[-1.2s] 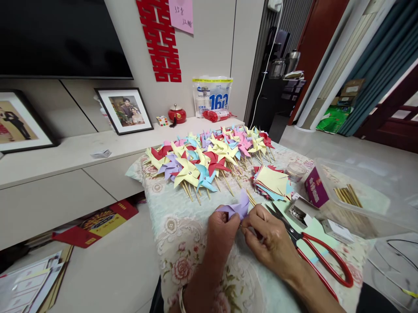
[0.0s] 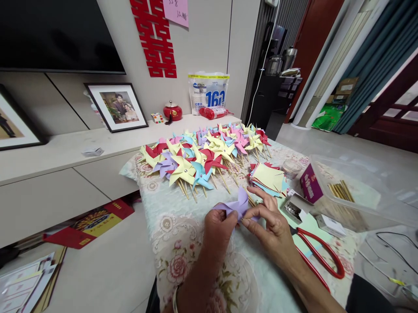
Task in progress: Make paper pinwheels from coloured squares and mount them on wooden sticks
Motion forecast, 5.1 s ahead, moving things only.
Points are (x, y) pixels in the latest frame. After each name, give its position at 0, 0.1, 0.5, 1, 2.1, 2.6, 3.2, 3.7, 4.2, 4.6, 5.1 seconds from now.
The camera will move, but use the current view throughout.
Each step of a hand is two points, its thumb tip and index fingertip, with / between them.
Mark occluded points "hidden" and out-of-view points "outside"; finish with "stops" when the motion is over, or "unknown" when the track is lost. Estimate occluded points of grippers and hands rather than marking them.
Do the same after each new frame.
purple paper pinwheel: (238, 208) (238, 208) (239, 208) (239, 209) (242, 210) (244, 210) (244, 210) (245, 210) stops
left hand: (239, 212)/(240, 211) (241, 214)/(240, 212) (241, 215)/(236, 217) (244, 217)/(240, 216) (242, 217)/(236, 219) (244, 216)/(237, 220) (243, 218)/(238, 218) (245, 218)/(237, 220) (245, 219)/(238, 221) (244, 219)/(237, 222) (247, 219)/(241, 222)
right hand: (244, 217)/(244, 222) (243, 217)/(244, 222) (244, 216)/(243, 222) (244, 218)/(245, 221) (244, 215)/(250, 215) (244, 214)/(252, 188) (243, 215)/(247, 192) (244, 216)/(246, 196) (245, 215)/(246, 197) (245, 216)/(245, 198) (246, 216)/(245, 200)

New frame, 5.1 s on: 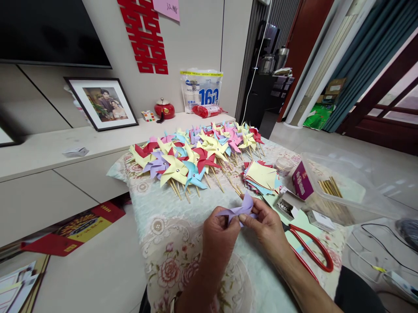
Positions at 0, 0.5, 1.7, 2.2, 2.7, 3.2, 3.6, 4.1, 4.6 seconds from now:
purple paper pinwheel: (240, 210) (239, 211) (229, 210) (226, 209) (226, 209) (226, 208) stops
metal thumbtack: hidden (236, 216) (229, 210) (226, 209) (226, 209) (226, 208) (226, 209) hidden hidden
left hand: (240, 218)/(234, 221) (239, 219)/(233, 219) (231, 210)/(230, 209) (228, 209)/(228, 207) (229, 209)/(229, 206) (226, 208)/(227, 204) (228, 208)/(228, 205) stops
right hand: (239, 215)/(238, 199) (237, 215)/(235, 206) (291, 189)/(288, 180) (283, 178)/(280, 181) (271, 198)/(264, 201) (261, 199)/(247, 191) (260, 200)/(249, 197) (262, 167)/(259, 163) (245, 164)/(248, 164)

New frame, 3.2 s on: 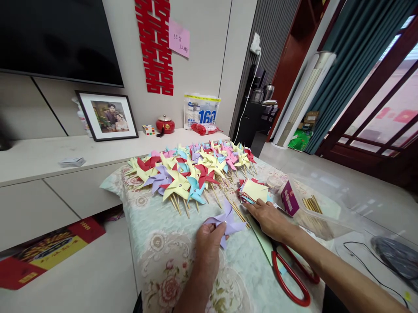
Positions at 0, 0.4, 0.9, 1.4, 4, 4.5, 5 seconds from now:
right hand: (256, 214)/(243, 207) (255, 216)/(245, 213) (256, 185)/(253, 181) (240, 181)/(243, 181) (286, 208)/(284, 207) (288, 205)/(288, 204) (311, 191)/(312, 196)

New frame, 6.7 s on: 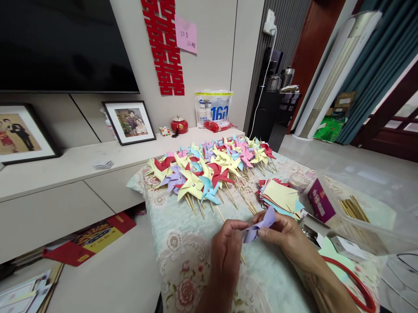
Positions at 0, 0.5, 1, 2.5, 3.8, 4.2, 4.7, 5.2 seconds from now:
purple paper pinwheel: (259, 226) (249, 257) (250, 271) (249, 276) (256, 231) (258, 253) (248, 266) (250, 267)
wooden stick: (240, 253) (236, 244) (233, 235) (221, 235) (227, 225) (225, 226) (226, 223) (231, 229)
left hand: (240, 229)/(249, 230) (233, 228)/(250, 232) (226, 218)/(229, 217) (212, 214)/(207, 214) (231, 217)/(228, 224) (226, 217)/(225, 225) (220, 215)/(217, 210) (232, 245)/(242, 248)
right hand: (256, 232)/(254, 227) (246, 275)/(246, 270) (251, 288)/(247, 277) (249, 296)/(244, 281) (256, 236)/(254, 232) (258, 261)/(255, 254) (248, 278)/(246, 272) (250, 282)/(246, 275)

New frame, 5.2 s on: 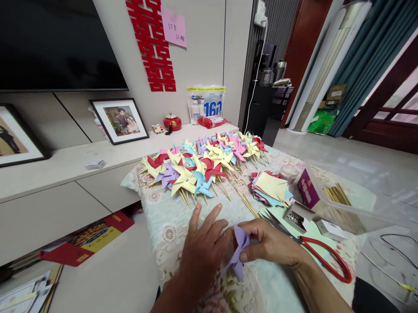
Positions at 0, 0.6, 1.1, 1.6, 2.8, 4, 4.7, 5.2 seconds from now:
purple paper pinwheel: (238, 250) (249, 235) (243, 240) stops
wooden stick: (222, 219) (228, 225) (234, 229) (237, 230) (236, 230) (235, 236) stops
left hand: (223, 233)/(232, 235) (232, 227)/(231, 220) (240, 230)/(239, 229) (239, 231)/(242, 230) (239, 234)/(240, 230) (238, 241)/(241, 233) stops
right hand: (238, 263)/(235, 258) (247, 237)/(247, 236) (244, 232)/(242, 233) (244, 231)/(241, 232) (245, 231)/(243, 233) (248, 234)/(247, 235) stops

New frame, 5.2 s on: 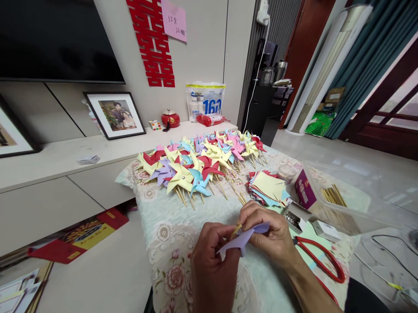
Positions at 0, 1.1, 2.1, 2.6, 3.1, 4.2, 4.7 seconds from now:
purple paper pinwheel: (242, 239) (254, 245) (254, 249) (254, 247) (244, 230) (235, 213) (236, 213)
wooden stick: (234, 234) (245, 236) (243, 239) (245, 238) hidden (232, 245) (232, 246)
left hand: (231, 242)/(239, 233) (238, 247)/(246, 238) (232, 254)/(244, 242) (236, 252)/(247, 244) (240, 246)/(241, 248) (241, 231)/(241, 222) (243, 230)/(240, 221)
right hand: (243, 233)/(244, 237) (254, 242)/(252, 242) (247, 232)/(246, 235) (253, 233)/(248, 235) (244, 232)/(241, 227) (244, 207)/(239, 200) (243, 209)/(239, 203)

